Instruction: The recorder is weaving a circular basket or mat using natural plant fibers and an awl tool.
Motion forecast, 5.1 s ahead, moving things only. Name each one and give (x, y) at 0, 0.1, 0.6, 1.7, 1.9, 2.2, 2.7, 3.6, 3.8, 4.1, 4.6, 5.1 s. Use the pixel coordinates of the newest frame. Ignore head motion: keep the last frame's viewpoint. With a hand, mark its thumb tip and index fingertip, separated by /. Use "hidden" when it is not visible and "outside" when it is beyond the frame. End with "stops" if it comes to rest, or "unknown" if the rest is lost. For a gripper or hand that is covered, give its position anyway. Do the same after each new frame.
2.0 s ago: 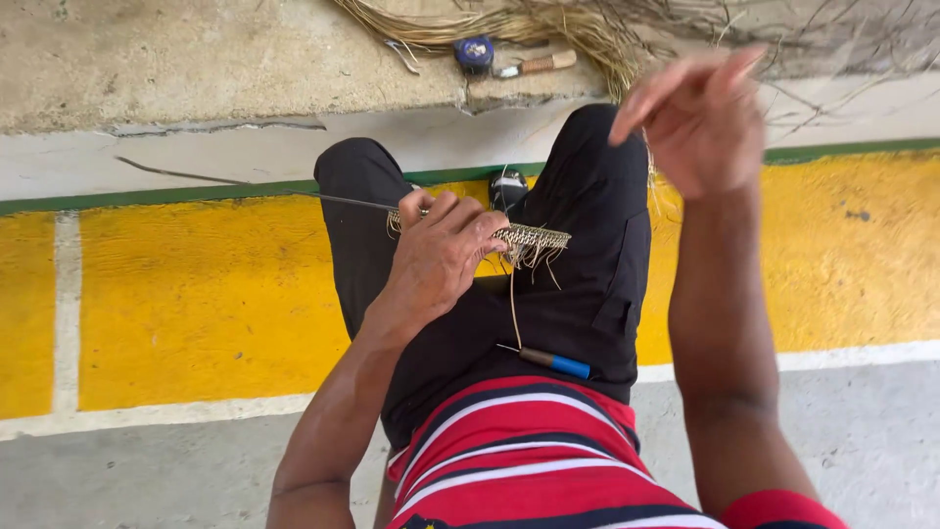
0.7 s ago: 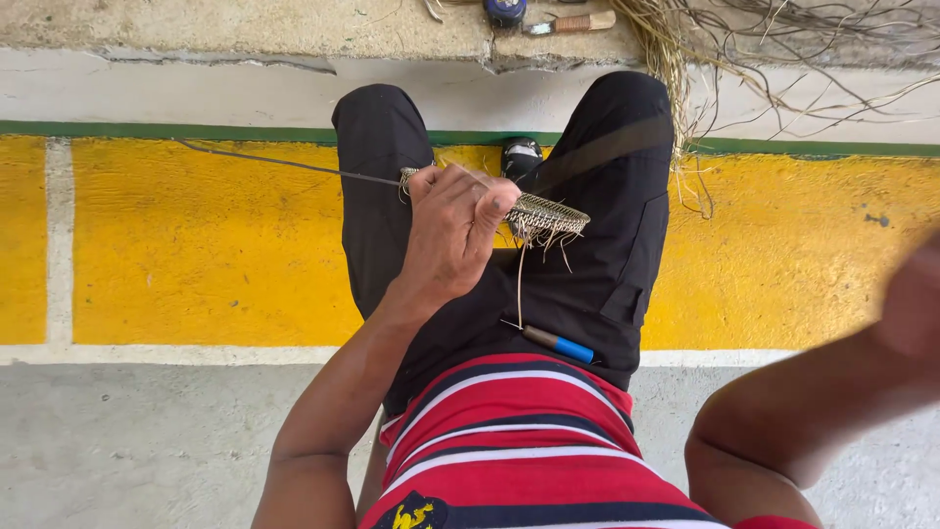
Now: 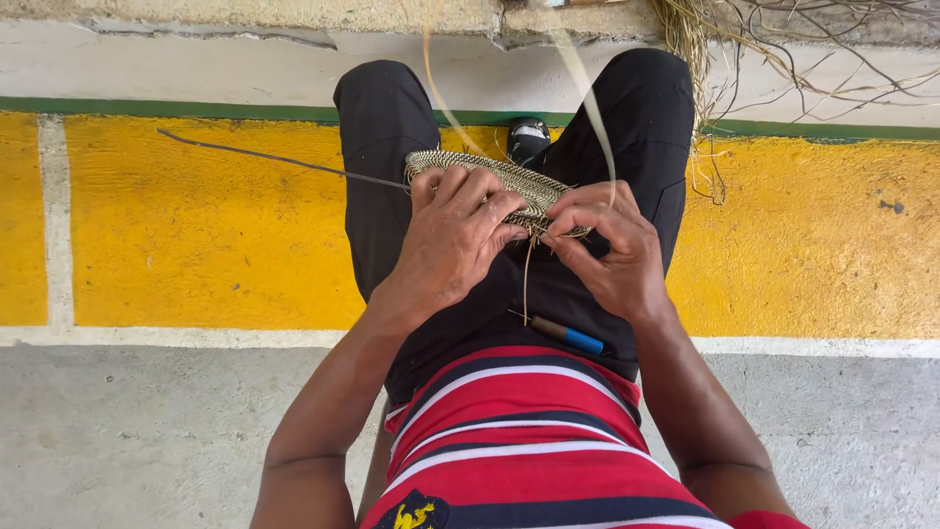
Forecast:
long pale fiber strand: (585, 91) (542, 85) (568, 75) (543, 174) (504, 112) (644, 122) (567, 173) (592, 81) (579, 88) (567, 117) (522, 172) (575, 70)
left hand: (527, 239)/(522, 201) (526, 239)/(525, 200) (522, 239)/(528, 199) (513, 238)/(535, 194) (511, 239)/(530, 200) (512, 239)/(539, 219) (513, 223)/(542, 194) (518, 224)/(532, 174) (515, 224)/(534, 176) (511, 237)/(518, 203) (518, 246)/(522, 224) (515, 235)/(543, 207)
right hand: (548, 238)/(558, 226) (545, 235)/(557, 223) (545, 236)/(556, 223) (530, 170)/(520, 171) (530, 161)/(520, 162) (520, 155)/(525, 165) outside (543, 221)/(553, 213) (536, 221)/(544, 211) (539, 246)/(533, 222) (522, 97)/(540, 115) (518, 162)/(534, 176)

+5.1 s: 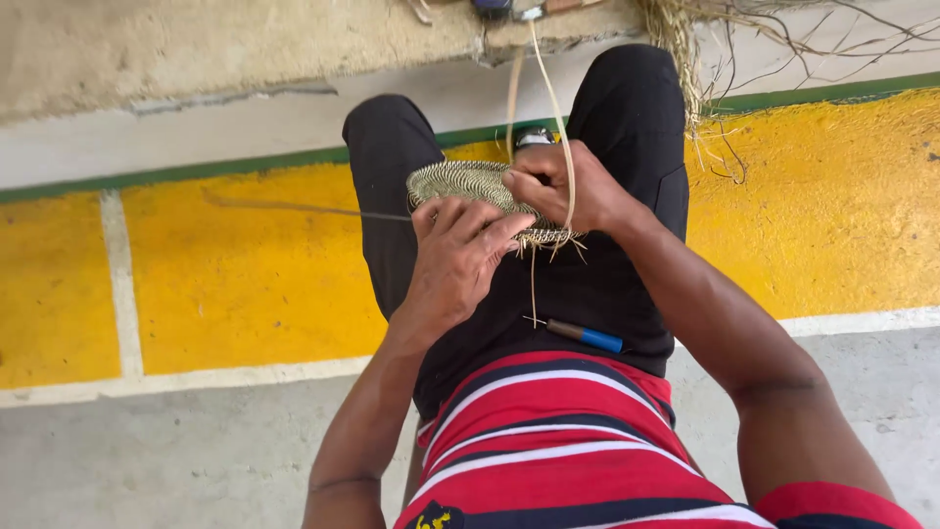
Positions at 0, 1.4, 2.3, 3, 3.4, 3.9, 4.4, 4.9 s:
round woven fiber basket: (492, 197) (494, 197) (496, 193) (494, 198) (499, 197) (500, 197) (519, 190) (517, 188)
long pale fiber strand: (546, 81) (609, 137) (501, 112) (633, 226) (501, 116) (511, 158) (515, 104) (587, 92)
left hand: (511, 246)/(532, 215) (512, 244)/(522, 201) (514, 234)/(523, 203) (515, 232)/(527, 206) (510, 235)/(525, 211) (517, 237)/(530, 215) (517, 220)/(532, 195) (535, 196)/(541, 161)
right hand: (507, 176)/(526, 185) (509, 178)/(507, 176) outside (511, 157)/(494, 171) (506, 48)/(534, 81) (502, 112)/(528, 139) outside/(506, 23) (743, 45)/(672, 46)

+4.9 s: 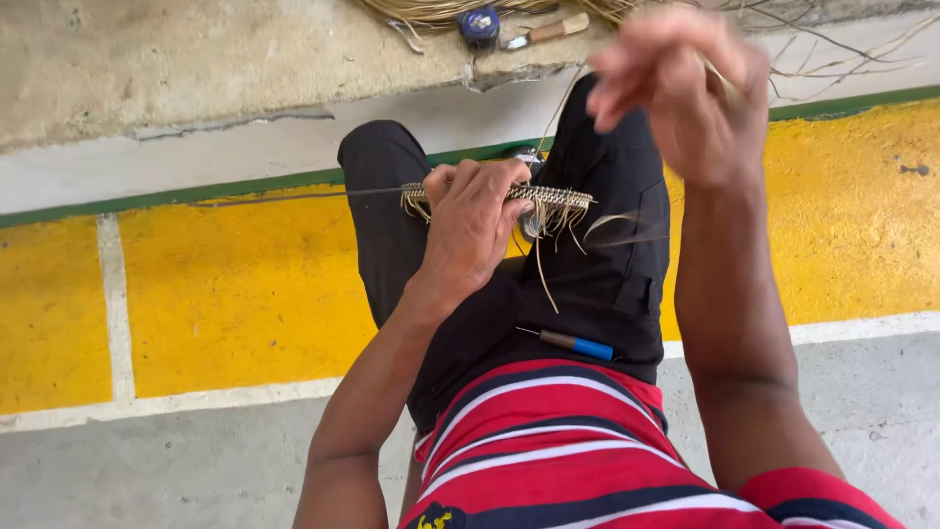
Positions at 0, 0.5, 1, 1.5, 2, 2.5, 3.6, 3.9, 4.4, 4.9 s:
round woven fiber basket: (507, 198) (483, 211) (490, 211) (481, 210) (482, 211) (493, 207) (487, 207) (485, 207) (494, 212) (490, 203)
long pale fiber strand: (561, 106) (505, 289) (583, 179) (651, 184) (619, 224) (620, 291) (500, 373) (498, 374) (502, 357) (532, 325)
left hand: (525, 206)/(527, 172) (524, 217)/(522, 196) (523, 216)/(519, 198) (499, 199)/(511, 188) (498, 198)/(506, 192) (513, 218)/(502, 193) (504, 251)/(520, 210) (503, 251)/(515, 211) (505, 244)/(515, 212) (506, 242)/(528, 216)
right hand: (692, 59)/(633, 63) (544, 225)/(537, 221) (625, 216)/(621, 218) (758, 178)/(764, 181) (698, 213)/(685, 213) (549, 201)/(551, 193) (524, 215)/(509, 208) (520, 233)/(505, 234) (517, 171)/(504, 180) (535, 150)/(513, 169)

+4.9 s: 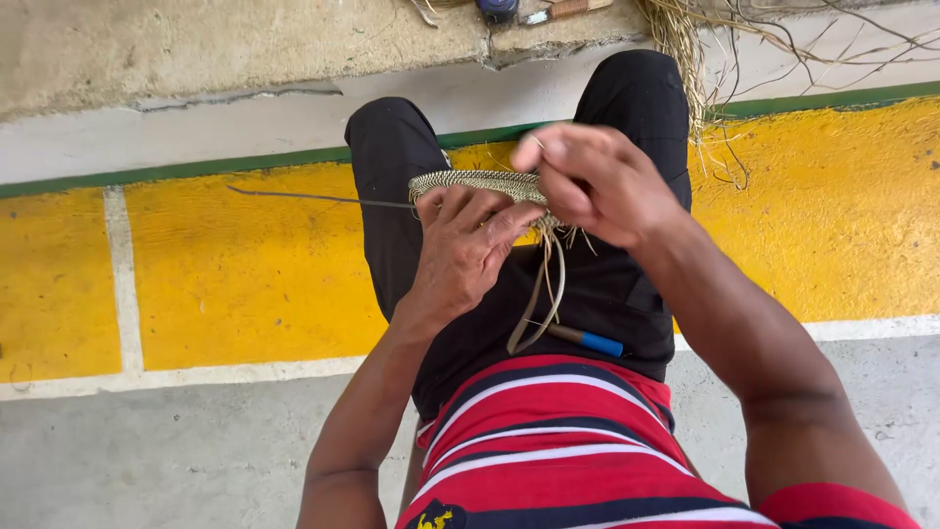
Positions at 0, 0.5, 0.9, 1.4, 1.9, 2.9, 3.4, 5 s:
round woven fiber basket: (499, 194) (496, 185) (504, 197) (500, 197) (501, 201) (518, 196) (518, 198) (503, 191)
long pale fiber strand: (540, 323) (496, 85) (559, 59) (529, 93) (547, 137) (511, 178) (639, 241) hidden
left hand: (515, 235)/(540, 208) (513, 222)/(528, 189) (516, 221)/(515, 172) (518, 218)/(513, 178) (525, 235)/(519, 209) (525, 243)/(538, 212) (521, 235)/(519, 200) (525, 210)/(526, 175)
right hand: (550, 137)/(525, 158) (520, 24)/(511, 31) (539, 203)/(540, 193) (533, 210)/(532, 201) (515, 170)/(516, 173) (492, 119)/(525, 137) (552, 110)/(583, 143) unknown

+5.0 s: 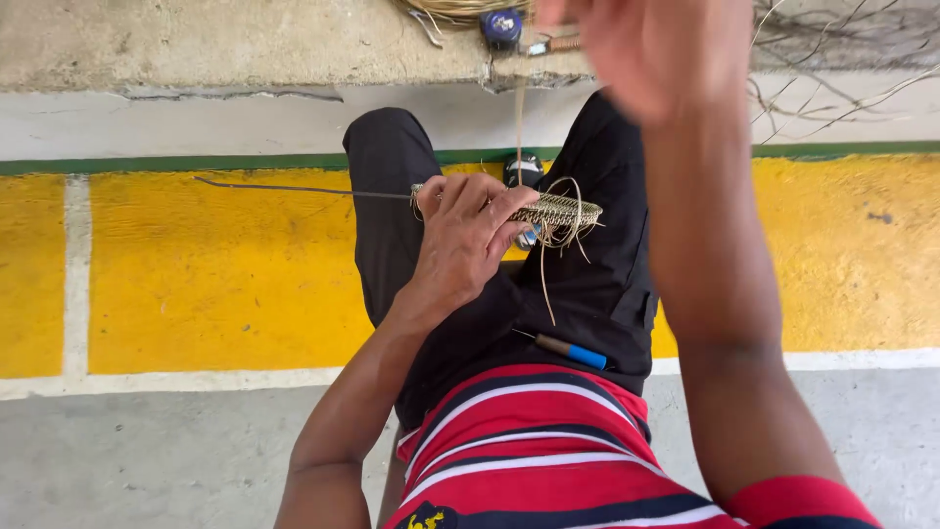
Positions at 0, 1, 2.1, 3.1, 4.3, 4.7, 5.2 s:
long pale fiber strand: hidden (586, 102) (542, 225) (492, 157) (680, 335) (456, 351) (471, 330)
left hand: (527, 228)/(535, 195) (533, 236)/(511, 200) (529, 253)/(522, 227) (516, 242)/(518, 215) (516, 251)/(519, 216) (514, 255)/(523, 225) (517, 261)/(519, 231)

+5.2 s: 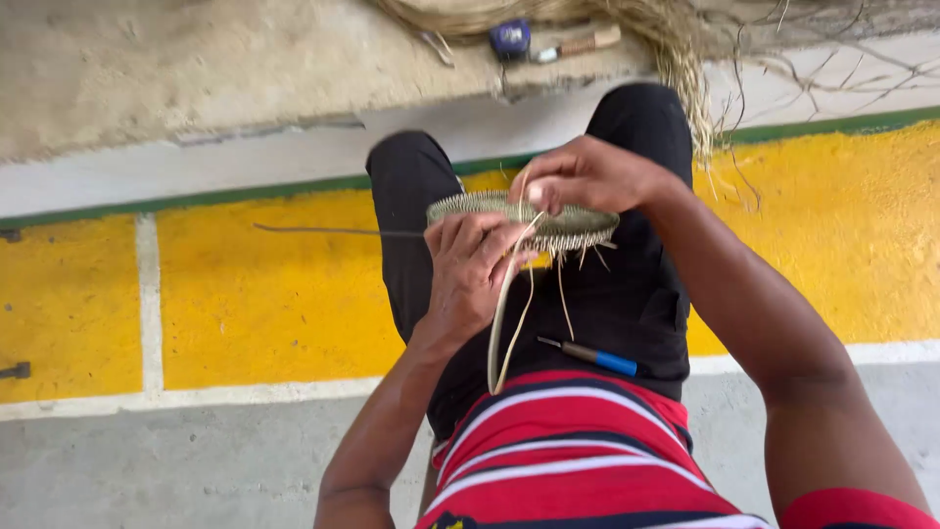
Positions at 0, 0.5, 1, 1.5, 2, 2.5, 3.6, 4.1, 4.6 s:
round woven fiber basket: (523, 222) (525, 207) (525, 213) (539, 209) (526, 217) (516, 223) (504, 222) (507, 216) (523, 217)
long pale fiber strand: (496, 331) (522, 159) (642, 292) (509, 131) (363, 207) (400, 189) (400, 178) (405, 173) (419, 168)
left hand: (532, 258)/(529, 228) (531, 241)/(530, 217) (534, 243)/(532, 220) (538, 245)/(539, 221) (552, 243)/(545, 190) (465, 260)/(462, 241) (511, 247)/(475, 241) (522, 239)/(479, 233) (534, 234)/(532, 211)
right hand: (536, 176)/(525, 180) (547, 131)/(539, 140) (514, 162)/(541, 175) (520, 11)/(535, 29) (561, 240)/(550, 217) (562, 275)/(547, 261) (589, 243)/(559, 232) (576, 231)/(552, 215) (564, 224)/(562, 177)

